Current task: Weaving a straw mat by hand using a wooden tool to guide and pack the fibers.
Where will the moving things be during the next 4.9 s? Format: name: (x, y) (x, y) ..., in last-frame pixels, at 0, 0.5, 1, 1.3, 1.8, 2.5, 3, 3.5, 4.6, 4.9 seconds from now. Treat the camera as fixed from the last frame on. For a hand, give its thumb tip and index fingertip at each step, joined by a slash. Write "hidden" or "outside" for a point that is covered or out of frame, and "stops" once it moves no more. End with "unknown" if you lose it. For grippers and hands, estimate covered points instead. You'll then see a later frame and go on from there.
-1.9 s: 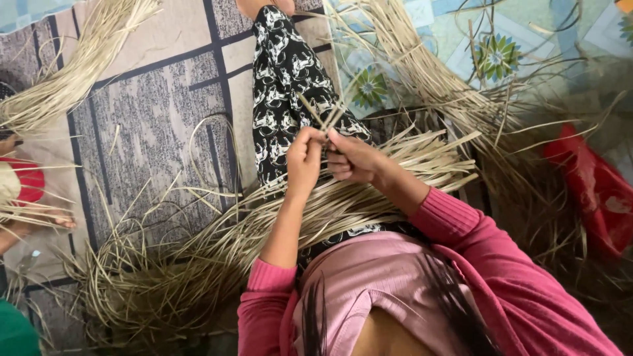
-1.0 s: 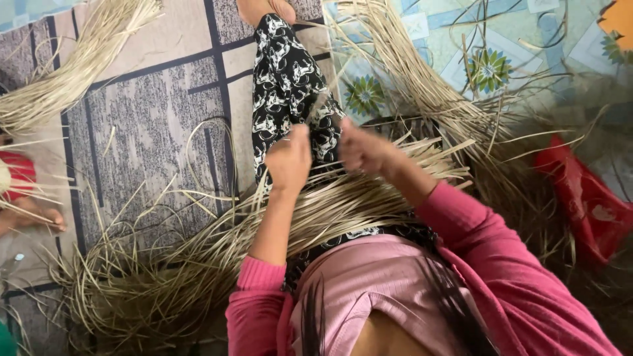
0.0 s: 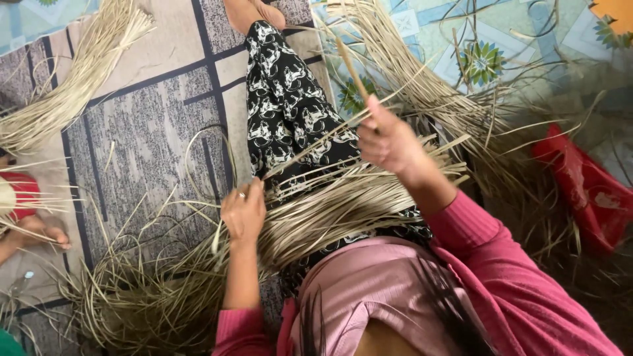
flat wooden stick tool: (355, 77) (298, 126) (296, 132) (299, 135) (382, 82) (313, 120) (317, 122) (309, 137) (334, 114) (511, 27)
thin straw strips: (315, 146) (331, 138) (331, 140) (321, 159) (340, 140) (338, 127) (348, 144) (339, 156) (334, 154) (216, 158)
left hand: (265, 182)/(259, 177) (314, 168)/(321, 167) (314, 166)/(319, 170) (316, 164)/(318, 166) (286, 168)/(288, 170) (313, 151)/(318, 153) (329, 165)/(334, 164) (330, 168)/(334, 168) (312, 168)/(315, 170) (221, 174)/(222, 173)
right hand: (373, 95)/(376, 119) (319, 154)/(318, 167) (318, 157)/(320, 173) (326, 145)/(336, 172) (406, 92)/(411, 124) (322, 155)/(329, 155) (329, 154)/(323, 153) (330, 158)/(328, 168) (363, 121)/(370, 151) (488, 48)/(492, 81)

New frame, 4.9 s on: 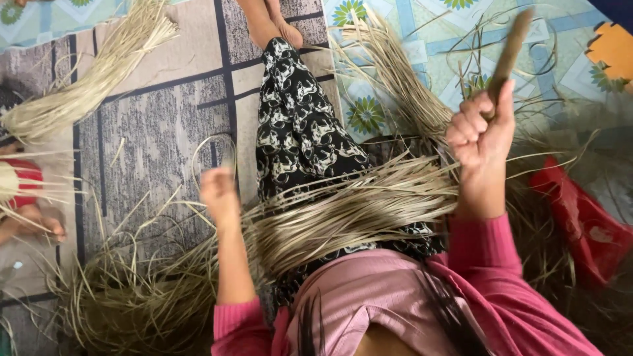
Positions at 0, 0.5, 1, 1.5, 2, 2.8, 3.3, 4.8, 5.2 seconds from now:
flat wooden stick tool: (506, 63) (321, 141) (319, 146) (390, 97) (336, 127) (324, 137) (485, 83) (406, 103) (399, 108)
thin straw strips: (228, 158) (343, 164) (334, 173) (346, 152) (284, 125) (343, 169) (259, 140) (307, 151) (308, 153)
left hand: (231, 174)/(232, 173) (325, 174)/(327, 171) (320, 179)/(324, 175) (283, 178)/(281, 177) (277, 154)/(280, 158) (332, 167)/(336, 164) (251, 164)/(256, 167) (294, 171)/(297, 174) (297, 172)/(300, 176)
right hand: (487, 79)/(489, 107) (331, 160)/(335, 175) (343, 152)/(352, 175) (420, 112)/(421, 135) (339, 157)/(347, 160) (346, 149)/(349, 175) (485, 100)/(478, 132) (402, 137)/(392, 127) (414, 132)/(385, 120)

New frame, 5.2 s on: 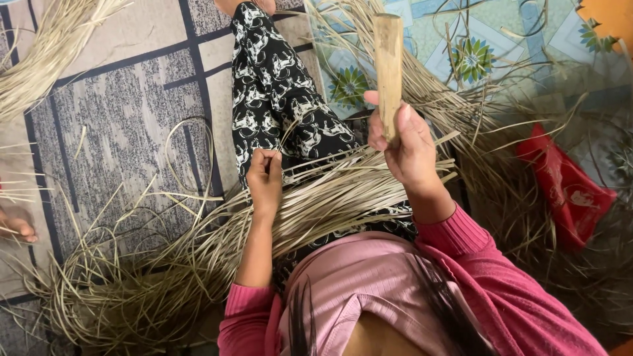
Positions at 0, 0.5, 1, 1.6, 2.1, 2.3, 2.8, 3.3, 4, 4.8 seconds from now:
flat wooden stick tool: (389, 77) (390, 79) (414, 80) (393, 89) (357, 105) (319, 119) (309, 117) (337, 106) (312, 111) (339, 101)
thin straw strips: (288, 132) (294, 126) (294, 128) (296, 127) (271, 95) (292, 109) (339, 136) (327, 141) (269, 96) (325, 139)
left hand: (277, 153)/(280, 158) (280, 156)/(282, 159) (282, 157)/(283, 159) (282, 156)/(283, 158) (261, 132)/(266, 135) (286, 130)/(289, 132) (318, 148)/(319, 143) (299, 158)/(301, 152) (268, 129)/(266, 134) (287, 157)/(290, 155)
right hand: (406, 107)/(372, 92) (403, 109)/(375, 91) (433, 100)/(391, 120) (405, 105)/(375, 89) (366, 111)/(357, 105) (336, 132)/(331, 128) (324, 130)/(318, 139) (354, 103)/(354, 127) (322, 137)/(325, 125) (352, 106)/(341, 121)

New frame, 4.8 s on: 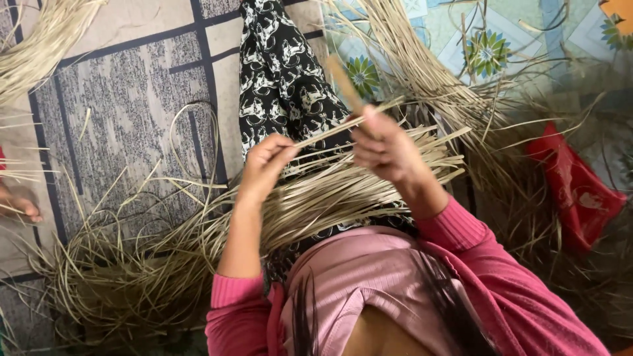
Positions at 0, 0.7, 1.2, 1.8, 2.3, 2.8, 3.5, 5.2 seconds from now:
flat wooden stick tool: (349, 93) (360, 79) (312, 109) (325, 112) (518, 49) (323, 94) (349, 90) (312, 119)
thin straw strips: (331, 132) (272, 86) (347, 117) (328, 139) (202, 130) (355, 99) (334, 128) (309, 117)
left hand: (291, 149)/(294, 147) (264, 128)/(267, 128) (329, 138)/(331, 145) (315, 148)/(318, 151) (206, 142)/(209, 144) (321, 132)/(326, 124) (299, 148)/(300, 143) (299, 149)/(303, 151)
right hand: (363, 99)/(350, 114) (372, 94)/(349, 98) (335, 137)/(321, 117) (343, 126)/(332, 134) (502, 58)/(467, 62) (346, 109)/(336, 123) (368, 97)/(346, 109) (332, 136)/(327, 137)

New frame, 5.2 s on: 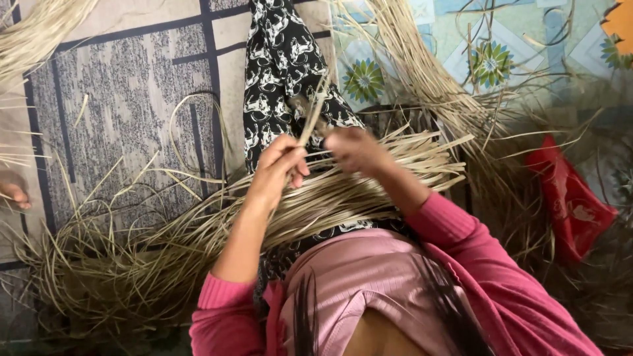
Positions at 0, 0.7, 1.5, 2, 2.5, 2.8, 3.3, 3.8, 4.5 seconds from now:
flat wooden stick tool: (315, 119) (301, 129) (425, 89) (307, 125) (421, 49) (301, 121) (337, 97) (330, 106) (303, 123)
thin straw strips: (313, 117) (315, 152) (55, 142) (339, 143) (341, 123) (347, 125) (325, 140) (323, 92) (334, 133)
left hand: (300, 147)/(304, 150) (294, 162)/(299, 165) (72, 162)/(67, 148) (316, 163)/(322, 166) (258, 174)/(264, 176) (304, 158)/(309, 165) (289, 156)/(292, 156) (273, 135)/(277, 136) (311, 150)/(313, 150)
right hand: (333, 136)/(328, 138) (319, 139)/(322, 158) (432, 85)/(433, 79) (329, 143)/(318, 143) (425, 60)/(399, 61) (319, 146)/(314, 139) (359, 114)/(336, 121) (339, 123)/(328, 112) (322, 138)/(332, 160)

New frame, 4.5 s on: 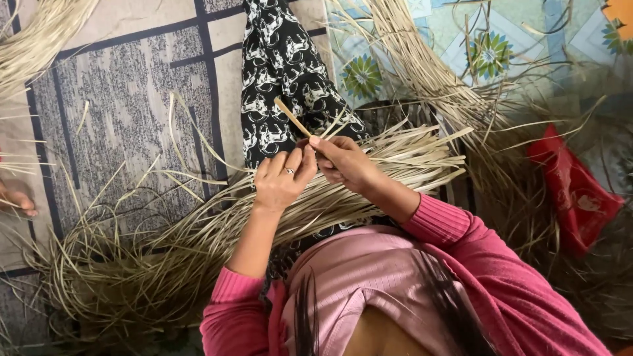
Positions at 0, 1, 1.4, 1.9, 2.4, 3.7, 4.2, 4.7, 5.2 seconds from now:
flat wooden stick tool: (297, 122) (299, 127) (337, 76) (311, 102) (289, 119) (305, 111) (299, 119) stops
thin straw strips: (328, 131) (320, 116) (322, 128) (316, 107) (320, 129) (331, 118) (328, 133) (324, 133) (320, 152)
left hand: (305, 149)/(307, 149) (304, 139)/(306, 144) (293, 155)/(294, 155) (286, 147)/(285, 147) (302, 152)/(304, 154) (316, 147)/(317, 146) (308, 149)/(311, 153) (308, 150)/(315, 155) (311, 159)/(315, 164)
right hand: (316, 136)/(328, 158) (317, 130)/(315, 148) (354, 90)/(336, 100) (326, 111)/(315, 119) (306, 137)/(303, 149) (321, 131)/(310, 132) (316, 142)/(309, 138) (316, 145)/(309, 139) (322, 140)/(311, 142)

